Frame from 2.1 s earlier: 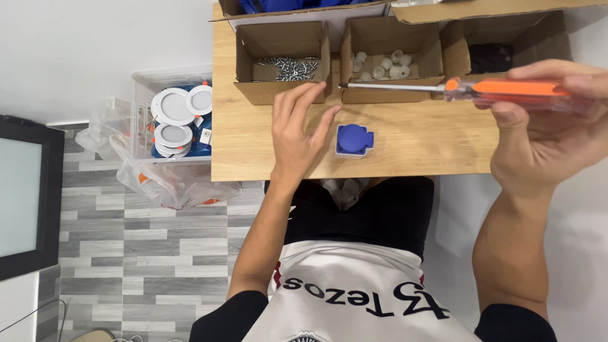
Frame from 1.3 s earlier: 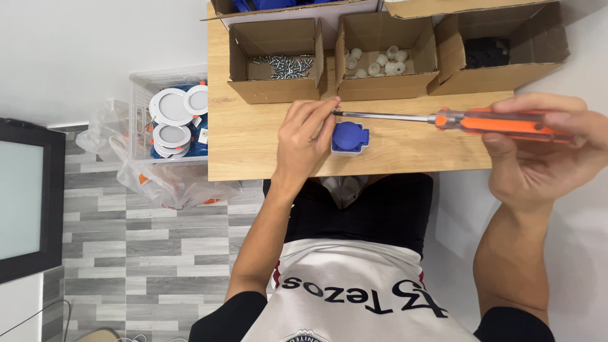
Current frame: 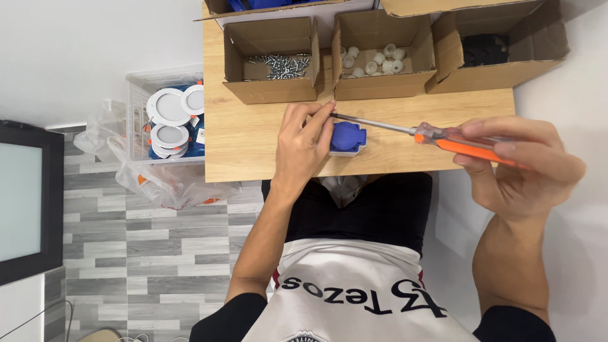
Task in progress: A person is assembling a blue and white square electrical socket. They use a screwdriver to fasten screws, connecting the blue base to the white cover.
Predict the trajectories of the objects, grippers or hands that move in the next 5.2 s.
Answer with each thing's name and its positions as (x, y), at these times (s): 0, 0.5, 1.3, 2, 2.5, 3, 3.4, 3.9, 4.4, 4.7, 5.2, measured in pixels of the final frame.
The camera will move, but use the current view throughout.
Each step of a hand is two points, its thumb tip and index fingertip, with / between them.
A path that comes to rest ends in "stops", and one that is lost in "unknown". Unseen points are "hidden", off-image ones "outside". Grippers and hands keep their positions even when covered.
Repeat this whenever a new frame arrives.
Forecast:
orange-handled screwdriver: (437, 139) (435, 114) (403, 75) (392, 78) (382, 76) (381, 73) (382, 76) (386, 81) (391, 96) (385, 86) (374, 86)
small silver screw: (332, 115) (339, 123) (356, 125) stops
left hand: (327, 113)/(333, 102) (342, 122)/(342, 118) (372, 159)/(361, 123) stops
right hand: (462, 154)/(504, 149) (471, 132)/(526, 54) (411, 63)/(426, 6) (402, 67)/(397, 9) (368, 69)/(389, 11) (362, 43)/(376, 16) (390, 73)/(377, 14) (355, 62)/(387, 31) (413, 96)/(369, 54) (353, 88)/(371, 37) (338, 64)/(365, 36)

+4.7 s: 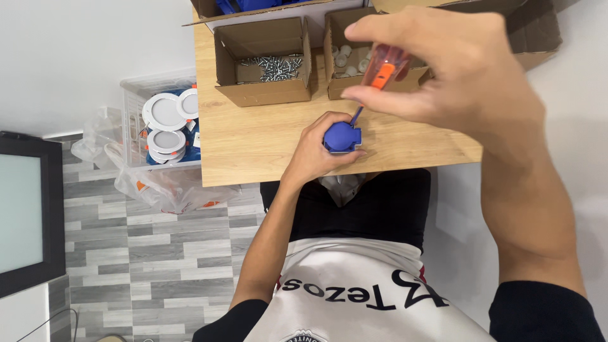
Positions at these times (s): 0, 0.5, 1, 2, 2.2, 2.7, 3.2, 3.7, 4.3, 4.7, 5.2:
orange-handled screwdriver: (373, 85) (363, 86) (368, 80) (364, 88) (365, 88) (361, 90) (366, 90) (362, 87) (364, 87) (364, 94) (369, 96)
right hand: (342, 89)/(357, 37) (325, 66)/(351, 36) (358, 90)/(361, 30) (358, 102)/(353, 42) (347, 93)/(362, 36) (329, 83)/(349, 34) (351, 97)/(358, 36) (332, 81)/(349, 38) (344, 100)/(354, 35) (348, 73)/(360, 35) (356, 77)/(381, 39)

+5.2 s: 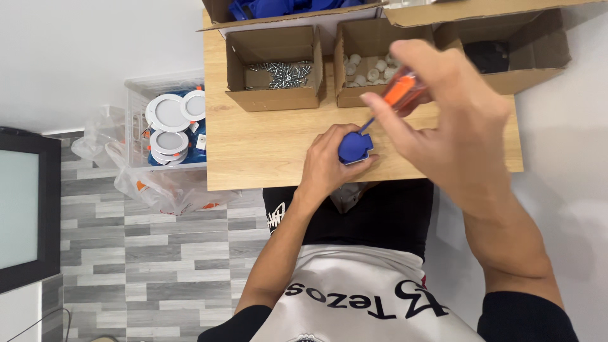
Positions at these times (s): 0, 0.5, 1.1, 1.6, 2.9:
orange-handled screwdriver: (388, 105) (364, 43) (330, 44) (401, 46) (447, 142)
small silver screw: hidden hidden hidden (301, 60) (321, 140)
left hand: (376, 157)/(358, 132) (379, 156)/(352, 131) (377, 155)/(352, 129) (368, 157)/(344, 123) (325, 143)/(318, 139)
right hand: (375, 85)/(404, 49) (357, 49)/(403, 13) (322, 50)/(335, 28) (396, 43)/(456, 16) (466, 147)/(524, 132)

